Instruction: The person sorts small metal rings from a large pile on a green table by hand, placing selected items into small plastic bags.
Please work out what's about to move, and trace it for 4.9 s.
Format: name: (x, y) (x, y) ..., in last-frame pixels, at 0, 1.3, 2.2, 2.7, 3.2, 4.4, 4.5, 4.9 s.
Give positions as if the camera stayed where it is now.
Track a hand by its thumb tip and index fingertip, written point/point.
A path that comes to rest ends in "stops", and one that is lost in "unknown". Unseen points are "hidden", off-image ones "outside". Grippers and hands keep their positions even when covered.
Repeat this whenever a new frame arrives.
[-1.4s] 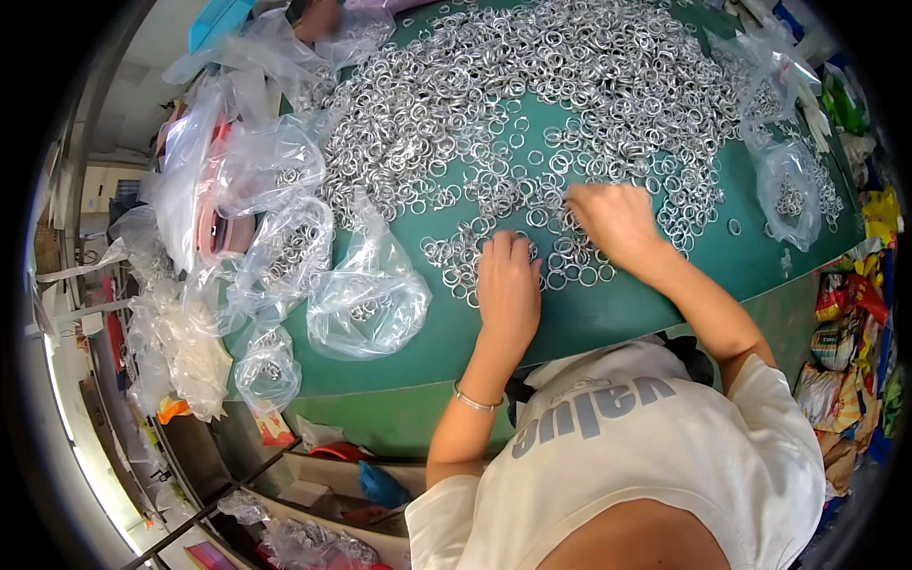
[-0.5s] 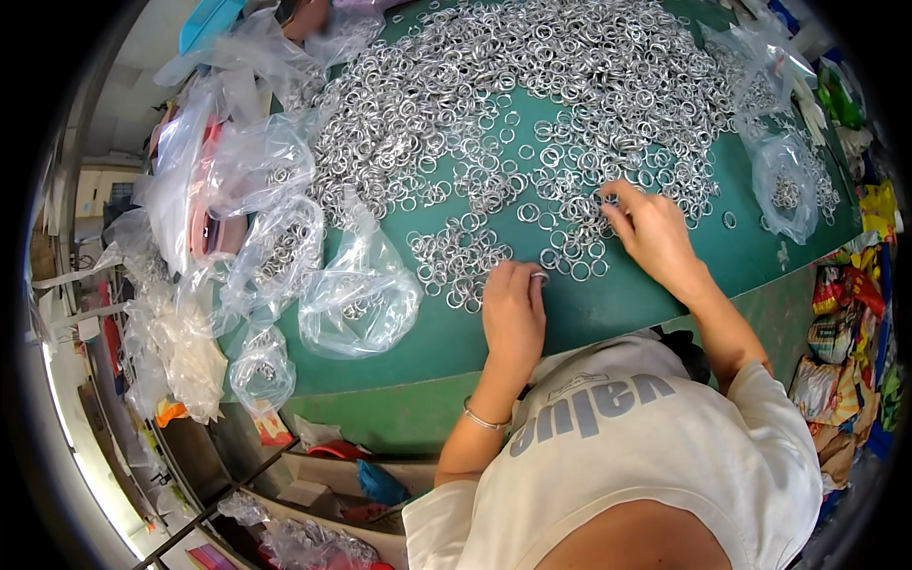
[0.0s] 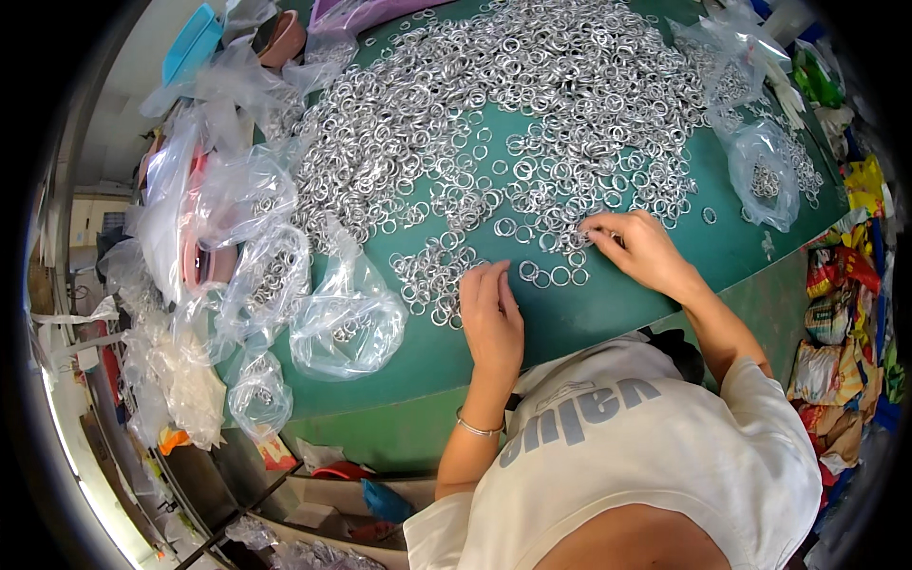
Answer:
handful of silver metal rings: hidden (654, 214) (553, 281) (607, 244) (675, 215) hidden hidden hidden
left hand: (502, 277)/(502, 265) (463, 228)/(461, 204) (503, 277)/(545, 257) (475, 318)/(464, 300) (435, 294)/(414, 273) (584, 272)/(600, 238) (567, 285)/(593, 251) (548, 264)/(552, 227)
right hand: (591, 236)/(585, 228) (645, 183)/(625, 173) (544, 294)/(540, 271) (594, 214)/(580, 209) (667, 178)/(658, 175) (658, 239)/(655, 224) (669, 214)/(669, 199) (637, 248)/(630, 221)

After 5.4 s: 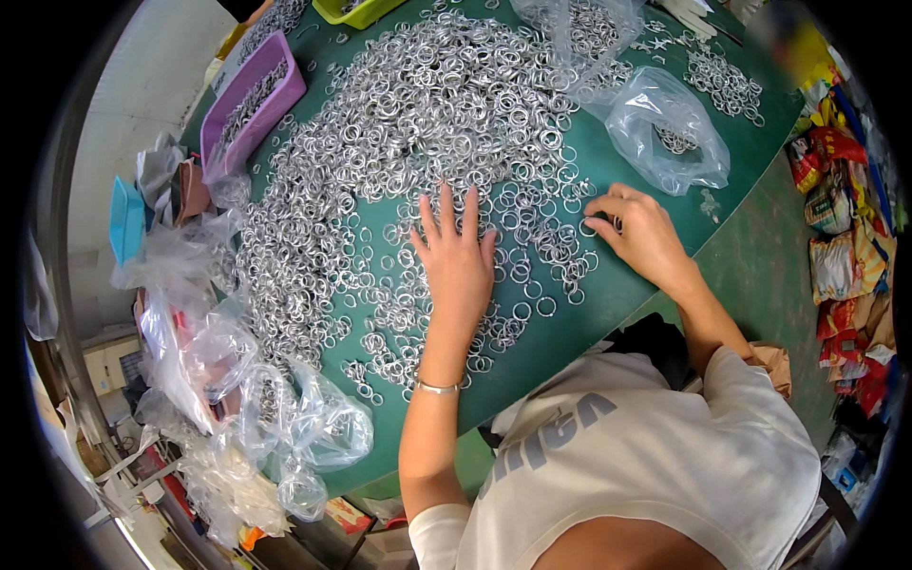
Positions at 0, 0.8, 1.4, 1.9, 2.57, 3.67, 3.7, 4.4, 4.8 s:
left hand: (480, 232)/(469, 191) (484, 260)/(470, 225) (493, 339)/(462, 304) (422, 243)/(398, 220) (404, 275)/(403, 266) (391, 309)/(388, 285) (395, 307)/(391, 281) (390, 361)/(367, 311) (397, 312)/(379, 292)
right hand: (591, 227)/(590, 218) (573, 224)/(570, 211) (516, 232)/(502, 213) (466, 243)/(454, 228) (452, 210)/(452, 197) (434, 242)/(428, 227) (423, 238)/(416, 222) (441, 297)/(418, 284) (483, 236)/(476, 233)

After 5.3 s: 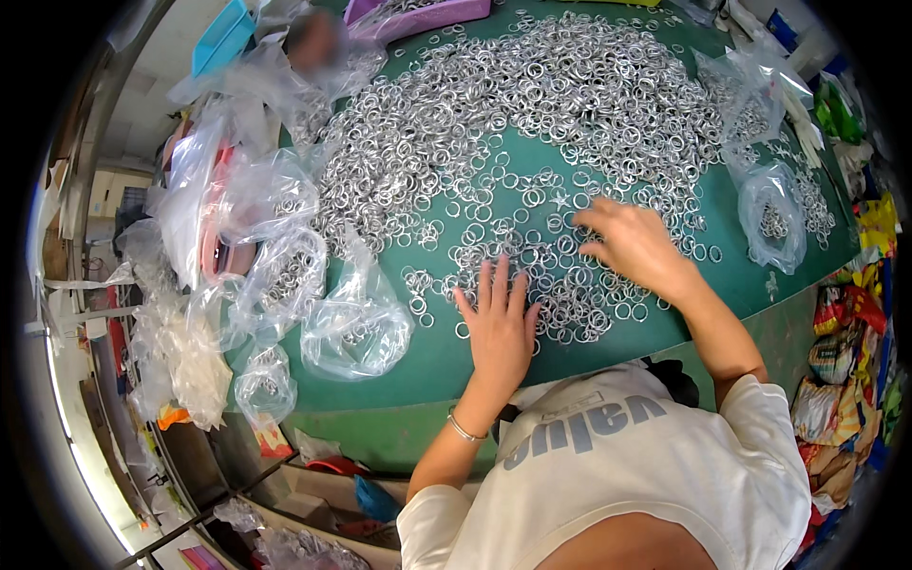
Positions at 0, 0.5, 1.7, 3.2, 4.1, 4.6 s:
handful of silver metal rings: hidden (623, 236) (546, 385) (512, 366) stops
left hand: (532, 306)/(522, 274) (463, 318)/(436, 293) (528, 345)/(572, 344) (512, 336)/(518, 311) (508, 332)/(524, 323) (502, 333)/(516, 330)
right hand: (588, 246)/(584, 224) (627, 203)/(599, 214) (538, 305)/(535, 295) (622, 222)/(632, 189) (578, 296)/(584, 246) (595, 272)/(604, 213)

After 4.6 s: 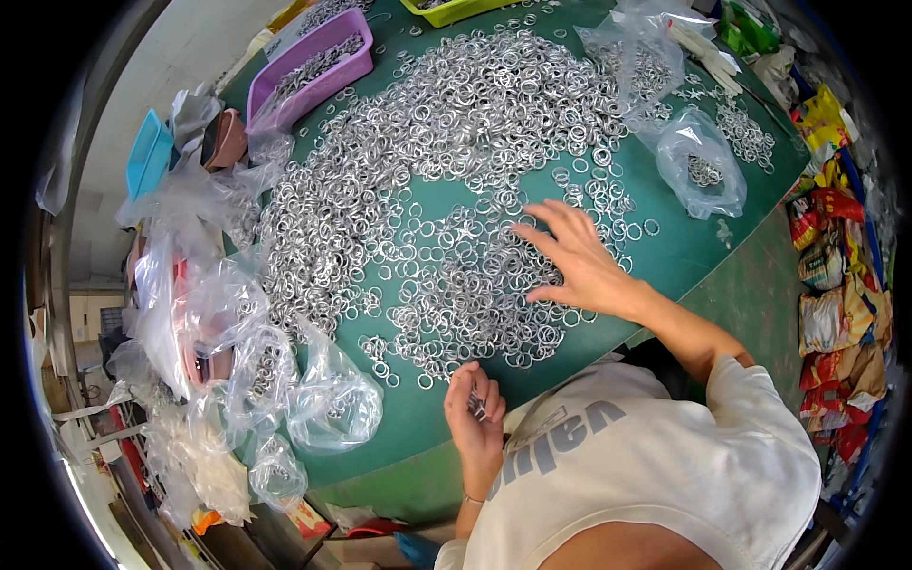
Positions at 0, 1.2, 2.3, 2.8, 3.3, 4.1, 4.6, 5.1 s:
handful of silver metal rings: (477, 406) (482, 404) (486, 409) (485, 404) (482, 394) (491, 390) (490, 385) (502, 387)
left hand: (462, 373)/(475, 366) (469, 374)/(481, 367) (471, 377)/(485, 371) (480, 377)/(480, 366) (494, 376)/(487, 356) (500, 371)/(494, 351) (460, 359)/(478, 332) (487, 360)/(492, 351)
right hand: (534, 289)/(522, 230) (563, 313)/(542, 288) (457, 240)/(454, 203) (506, 344)/(486, 323) (472, 291)/(459, 268) (434, 247)/(421, 243) (463, 325)/(454, 321) (517, 245)/(512, 233)

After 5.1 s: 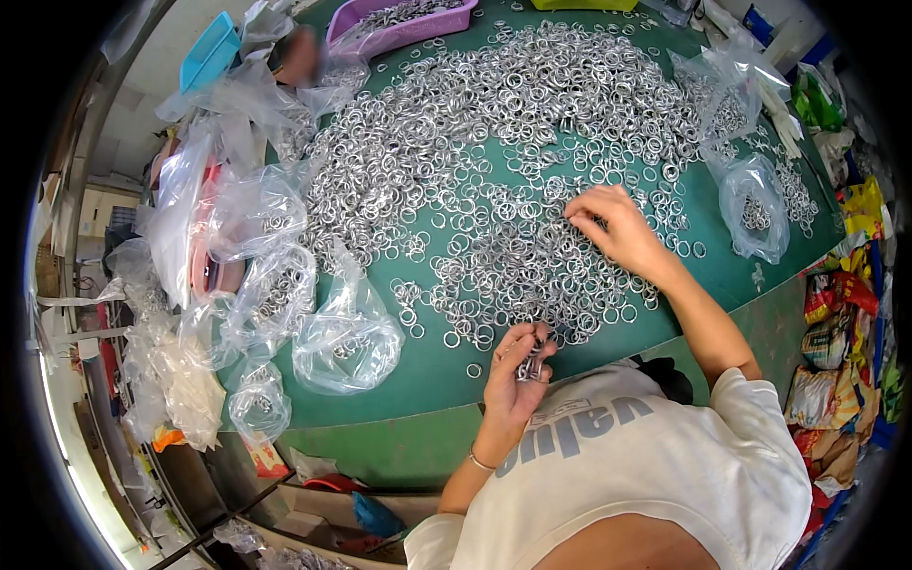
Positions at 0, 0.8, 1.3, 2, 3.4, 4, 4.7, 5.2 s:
handful of silver metal rings: (529, 363) (532, 367) (533, 363) (527, 360) (534, 365) (540, 365) (502, 401) (468, 398)
left hand: (521, 332)/(528, 325) (521, 334)/(540, 344) (522, 335)/(546, 317) (519, 331)/(536, 323) (524, 334)/(540, 341) (532, 332)/(548, 339) (509, 373)/(519, 368) (466, 371)/(473, 362)
right hand: (575, 229)/(574, 217) (614, 178)/(602, 188) (564, 234)/(563, 221) (694, 206)/(701, 184) (608, 239)/(607, 222) (606, 224)/(602, 218) (510, 335)/(504, 320) (485, 305)/(480, 299)

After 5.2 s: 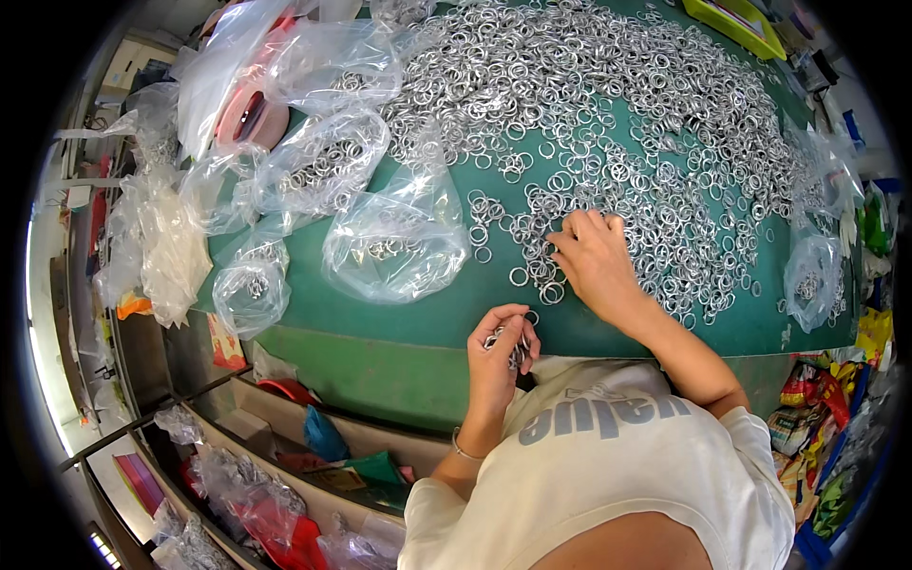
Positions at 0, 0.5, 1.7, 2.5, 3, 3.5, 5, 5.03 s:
handful of silver metal rings: (509, 346) (508, 347) (499, 335) (420, 305) (301, 266) hidden hidden hidden
small bunch of silver metal rings: hidden (626, 211) (533, 251) (604, 280) (600, 288) (606, 292) hidden hidden
left hand: (518, 317)/(526, 309) (514, 316)/(526, 311) (465, 306)/(504, 290) (396, 283)/(412, 273) (274, 245)/(282, 229) (334, 170)/(334, 143) (479, 251)/(465, 235) (482, 251)/(467, 236)
right hand: (560, 255)/(558, 246) (600, 213)/(607, 202) (523, 222)/(502, 242) (593, 248)/(578, 260) (591, 257)/(578, 264) (593, 258)/(582, 265) (590, 238)/(589, 233) (599, 235)/(595, 231)

